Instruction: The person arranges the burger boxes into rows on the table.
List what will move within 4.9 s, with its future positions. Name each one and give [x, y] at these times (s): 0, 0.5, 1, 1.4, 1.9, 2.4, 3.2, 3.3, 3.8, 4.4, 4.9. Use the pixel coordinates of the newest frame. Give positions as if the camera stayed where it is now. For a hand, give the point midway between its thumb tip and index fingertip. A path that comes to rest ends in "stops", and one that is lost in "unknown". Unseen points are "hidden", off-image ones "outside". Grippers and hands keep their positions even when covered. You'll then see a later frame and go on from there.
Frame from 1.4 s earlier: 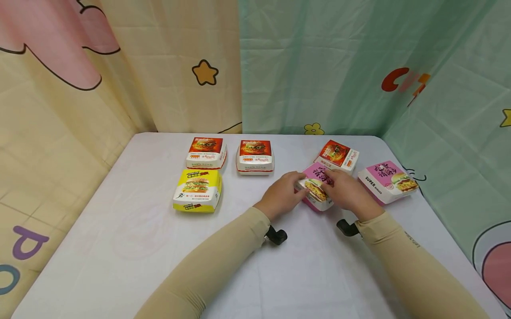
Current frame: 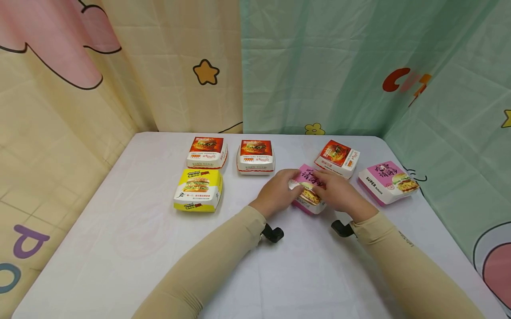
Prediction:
pink burger box: [310, 189] [306, 191] [301, 192] [299, 193] [293, 194] [286, 196] [276, 195] [275, 196] [268, 194] [263, 192] [260, 191]
left hand: [301, 179] [298, 178] [294, 181] [290, 182] [284, 185] [277, 186] [265, 185] [264, 185] [257, 184] [252, 183] [249, 181]
right hand: [310, 181] [305, 182] [301, 184] [303, 187] [301, 190] [294, 191] [284, 190] [283, 190] [277, 188] [272, 185] [269, 184]

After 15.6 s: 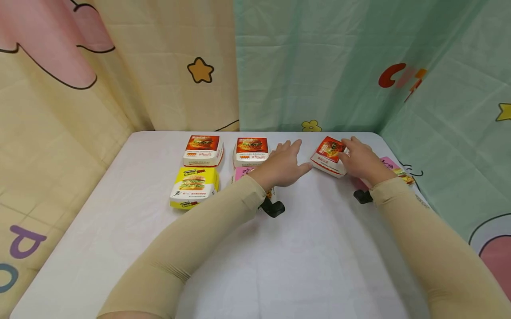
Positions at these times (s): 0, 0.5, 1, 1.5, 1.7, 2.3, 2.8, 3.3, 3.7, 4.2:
red and white burger box: [331, 156] [332, 156] [328, 157] [319, 159] [317, 159] [309, 156] [304, 154] [300, 154] stops
left hand: [305, 153] [320, 155] [320, 157] [314, 158] [308, 156] [298, 153] [291, 151] stops
right hand: [339, 147] [340, 148] [333, 152] [325, 158] [323, 158] [317, 155] [310, 153] stops

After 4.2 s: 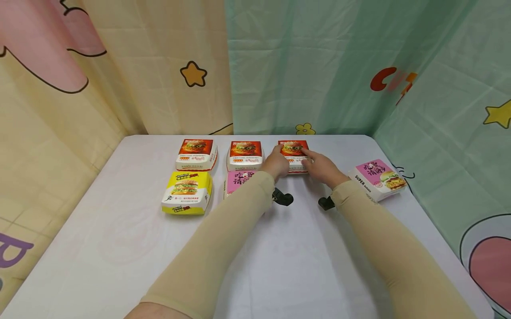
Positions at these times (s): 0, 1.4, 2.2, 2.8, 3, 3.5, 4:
left hand: [282, 155] [282, 155] [282, 154] [284, 153] [286, 154] [315, 152] [334, 167]
right hand: [301, 154] [301, 154] [300, 153] [301, 152] [305, 152] [341, 150] [383, 162]

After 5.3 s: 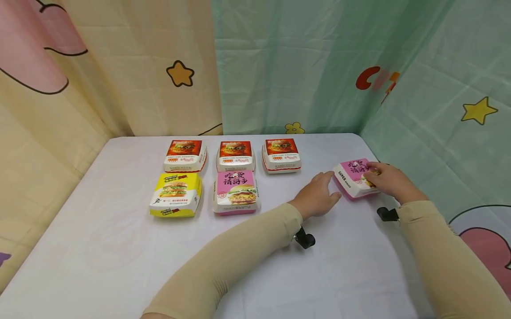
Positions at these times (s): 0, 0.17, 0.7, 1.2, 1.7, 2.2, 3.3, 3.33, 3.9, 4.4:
pink burger box: [359, 178] [357, 179] [353, 182] [348, 184] [342, 186] [335, 187] [319, 190] [318, 190] [309, 189] [300, 188]
left hand: [337, 183] [336, 184] [339, 187] [341, 188] [334, 186] [326, 187] [307, 188] [306, 188] [297, 187] [288, 187]
right hand: [368, 169] [366, 170] [359, 172] [352, 174] [347, 176] [342, 179] [326, 183] [325, 183] [315, 182] [307, 181]

